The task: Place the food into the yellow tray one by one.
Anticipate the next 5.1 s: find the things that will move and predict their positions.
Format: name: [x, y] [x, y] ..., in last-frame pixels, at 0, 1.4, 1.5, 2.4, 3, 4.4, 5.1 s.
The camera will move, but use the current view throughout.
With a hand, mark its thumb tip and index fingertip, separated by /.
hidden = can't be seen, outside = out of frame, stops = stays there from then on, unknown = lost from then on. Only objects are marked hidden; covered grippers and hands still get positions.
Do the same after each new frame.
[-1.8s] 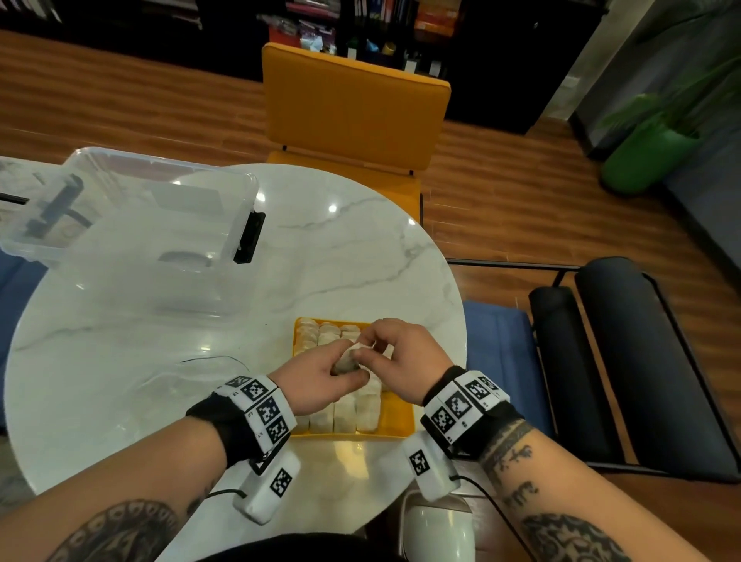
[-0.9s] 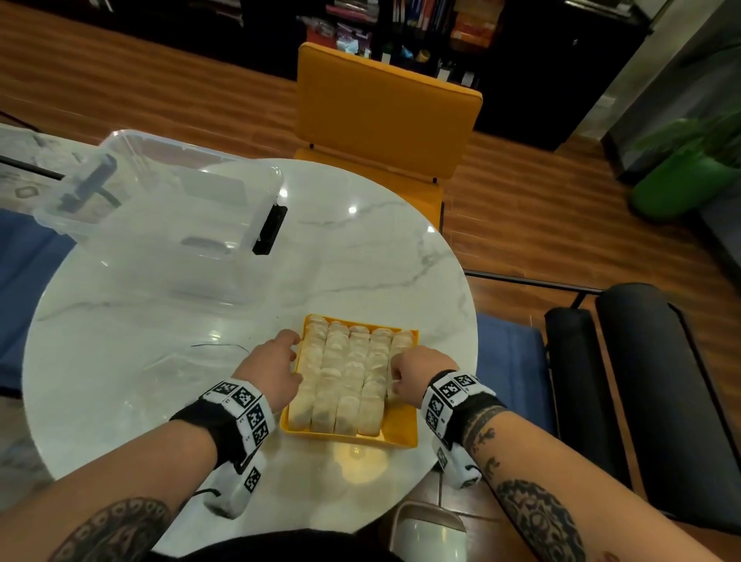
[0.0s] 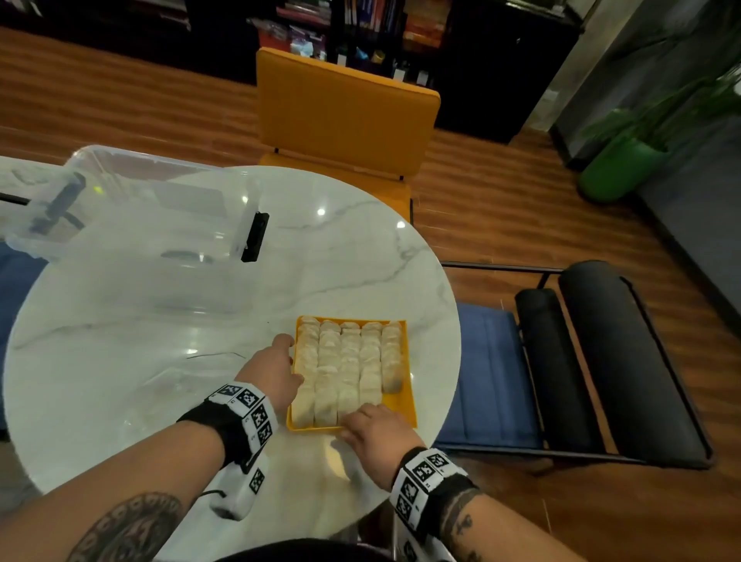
clear plastic bag: [183, 388] [163, 362] [163, 365] [200, 375] [202, 375] [197, 375] [208, 376]
pale dumpling: hidden hidden hidden hidden hidden [179, 382] [175, 362]
left hand: [299, 374]/[291, 340] [114, 400]/[108, 423] [108, 401]/[80, 425] [210, 407]/[202, 384] [191, 410]/[195, 393] [207, 377]/[201, 368] [155, 351]/[174, 351]
right hand: [345, 430]/[342, 421] [221, 346]/[230, 352] [216, 353]/[229, 364] [226, 377]/[224, 372] [215, 375]/[234, 375] [220, 381]/[217, 361] [213, 377]/[242, 353]

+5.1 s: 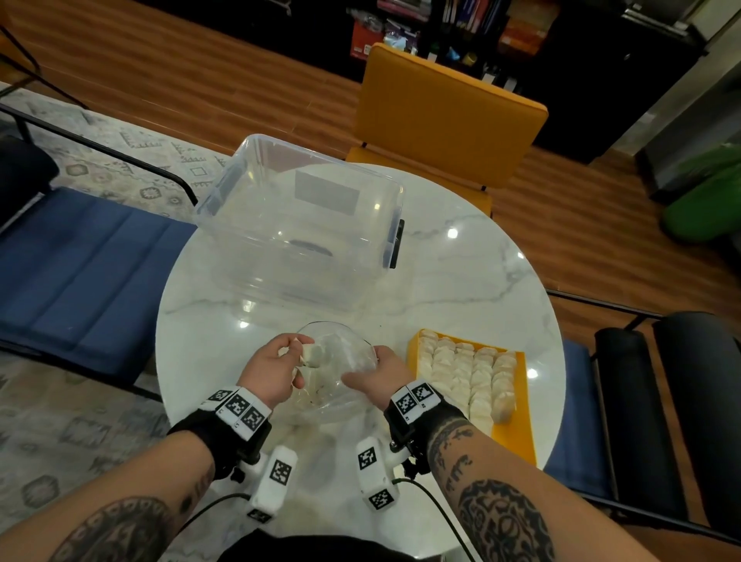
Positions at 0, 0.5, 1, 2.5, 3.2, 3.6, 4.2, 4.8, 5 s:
pale dumpling: [310, 353] [366, 345] [472, 357] [519, 423] [522, 424] [522, 424] [522, 424] [522, 424] hidden
pale dumpling: hidden hidden hidden hidden hidden [494, 375] [529, 373] [521, 367] [523, 376]
left hand: [295, 340]/[311, 343] [351, 329]/[358, 340] [448, 348]/[445, 348] [428, 379]/[413, 351] [432, 380]/[416, 348] [513, 401]/[490, 338] [513, 370]/[518, 358] [515, 379]/[492, 369] [513, 388]/[496, 384]
right hand: [345, 375]/[365, 354] [351, 349]/[357, 332] [449, 375]/[470, 366] [512, 422]/[511, 421] [513, 408]/[513, 393] [492, 376]/[489, 369] [524, 371]/[521, 365] [514, 367]/[511, 371] [516, 370]/[512, 370]

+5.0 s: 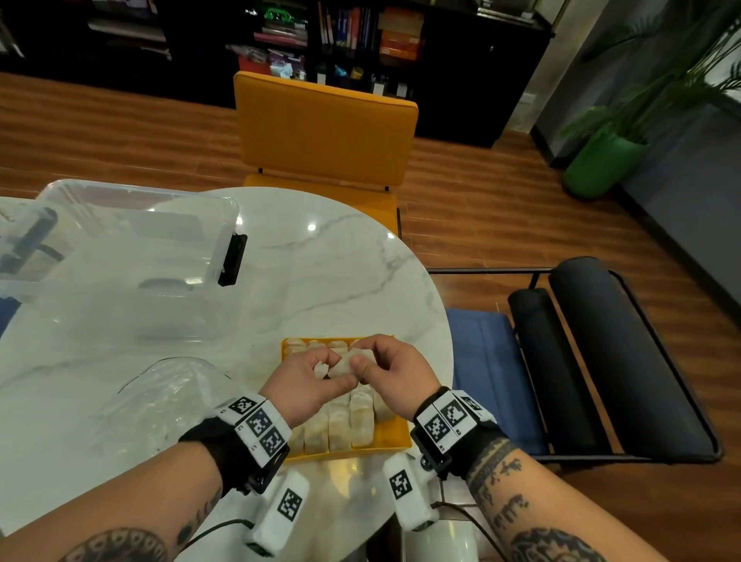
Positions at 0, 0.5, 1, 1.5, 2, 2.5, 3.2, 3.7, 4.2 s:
pale dumpling: [351, 362] [383, 421] [384, 419] [384, 419] [384, 419] [384, 419] hidden hidden hidden
pale dumpling: hidden hidden hidden hidden [340, 371] [369, 366] [385, 409] [383, 423] [387, 429]
pale dumpling: hidden hidden hidden hidden hidden [333, 373] [290, 369] [278, 383] [292, 373]
left hand: [359, 375]/[343, 375] [296, 380]/[282, 360] [289, 392]/[279, 363] [301, 344]/[300, 355] [342, 347]/[348, 352] [364, 379]/[362, 365] [310, 370]/[296, 359] [277, 399]/[275, 361] [317, 387]/[298, 347]
right hand: [350, 357]/[351, 358] [390, 412]/[384, 415] [388, 406]/[387, 399] [367, 393]/[365, 381] [338, 367]/[348, 360] [368, 359]/[364, 341] [391, 391]/[386, 395] [392, 415]/[384, 414] [369, 389]/[367, 375]

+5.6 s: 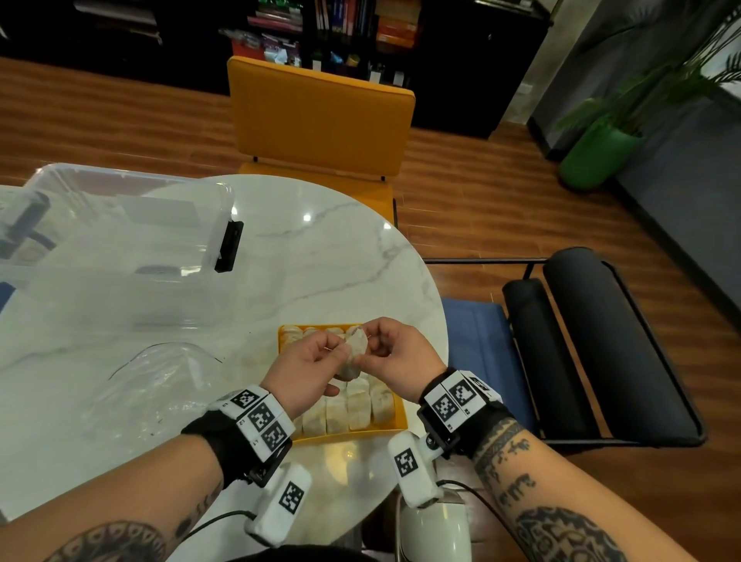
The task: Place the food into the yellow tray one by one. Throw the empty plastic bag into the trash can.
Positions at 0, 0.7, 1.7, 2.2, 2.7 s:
pale dumpling: [353, 351] [361, 371] [381, 406] [383, 414] [384, 404]
left hand: [346, 345]/[349, 354] [353, 356]/[356, 364] [303, 361]/[301, 344] [279, 383]/[277, 346] [281, 378]/[274, 346]
right hand: [354, 360]/[357, 339] [356, 357]/[368, 357] [379, 396]/[377, 395] [391, 399]/[379, 392] [330, 461]/[334, 442]

